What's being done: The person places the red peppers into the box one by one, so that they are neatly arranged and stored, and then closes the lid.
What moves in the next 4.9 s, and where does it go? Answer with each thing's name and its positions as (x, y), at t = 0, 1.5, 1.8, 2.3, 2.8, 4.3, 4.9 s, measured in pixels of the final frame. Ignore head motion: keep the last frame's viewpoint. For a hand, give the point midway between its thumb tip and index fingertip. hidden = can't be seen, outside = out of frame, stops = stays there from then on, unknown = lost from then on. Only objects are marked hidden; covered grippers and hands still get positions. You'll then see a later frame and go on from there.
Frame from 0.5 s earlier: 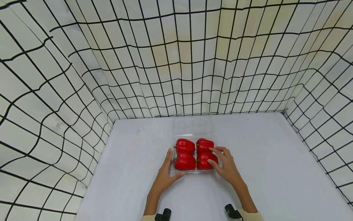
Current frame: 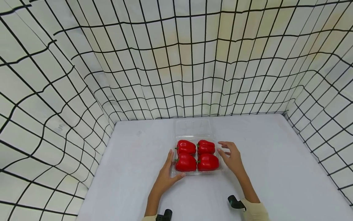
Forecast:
clear plastic box lid: (194, 126) (195, 117) (196, 125) (195, 148) (197, 154) stops
right hand: (211, 146) (209, 131) (211, 133) (212, 137) (211, 141) (215, 171) (215, 171)

